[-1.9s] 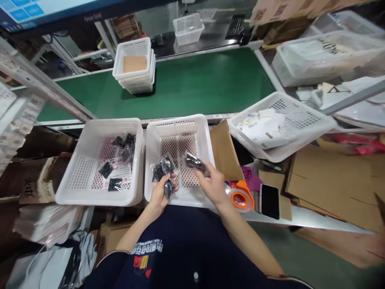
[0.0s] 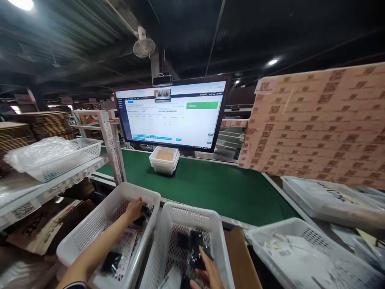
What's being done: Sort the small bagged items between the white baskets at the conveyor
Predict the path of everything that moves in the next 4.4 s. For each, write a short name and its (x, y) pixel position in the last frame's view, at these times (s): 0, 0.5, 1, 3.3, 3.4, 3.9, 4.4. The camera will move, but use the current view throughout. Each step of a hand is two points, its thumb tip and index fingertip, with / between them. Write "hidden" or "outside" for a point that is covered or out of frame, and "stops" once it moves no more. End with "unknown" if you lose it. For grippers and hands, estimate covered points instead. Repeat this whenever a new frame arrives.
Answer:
bunch of bagged black items: (142, 215) (171, 257) outside (184, 282) stops
bagged black square item: (109, 235) (109, 235) (109, 235) (108, 235) (108, 237) (153, 238) hidden
bagged black square item: (112, 262) (112, 262) (112, 262) (112, 262) (112, 262) (112, 262) (119, 228)
left hand: (144, 212)/(144, 208) (188, 278)/(180, 264) outside (125, 229)/(122, 223) (113, 241)/(111, 235) (138, 225)/(139, 205) (120, 228)/(118, 222)

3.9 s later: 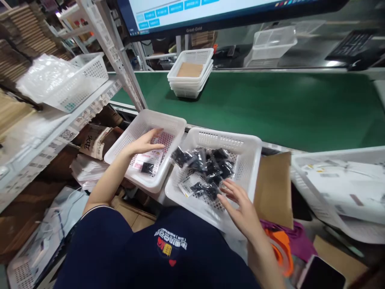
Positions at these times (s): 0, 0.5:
bagged black square item: (147, 168) (147, 149)
left hand: (163, 149)/(163, 132) (148, 150)/(145, 145)

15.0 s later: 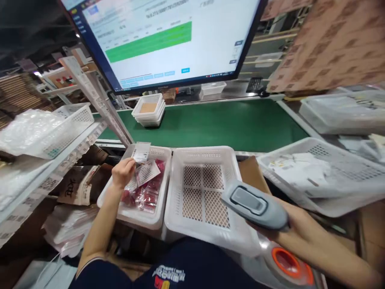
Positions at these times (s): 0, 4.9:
right hand: (245, 219)/(242, 212) (216, 217)/(212, 215)

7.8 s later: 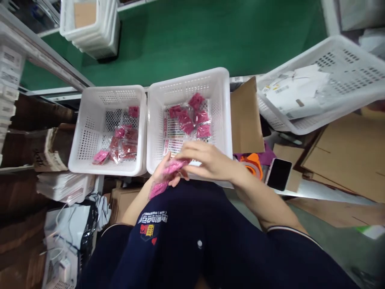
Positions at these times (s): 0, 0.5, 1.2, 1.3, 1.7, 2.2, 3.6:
bunch of bagged pink items: (165, 177) (193, 117) stops
bunch of bagged red items: (123, 145) (126, 144) (123, 144) (144, 161) (174, 179) (169, 185) (166, 175)
left hand: (174, 153)/(186, 170) (134, 147)/(125, 129) (129, 148)/(129, 130) (151, 166)/(154, 146) (178, 186)/(192, 170) (177, 189)/(192, 172) (176, 145)/(188, 150)
right hand: (180, 165)/(171, 161) (206, 148)/(206, 124) (197, 146)/(192, 129) (188, 149)/(184, 122) (194, 164)/(187, 164) (188, 175)/(180, 170) (175, 173)/(159, 168)

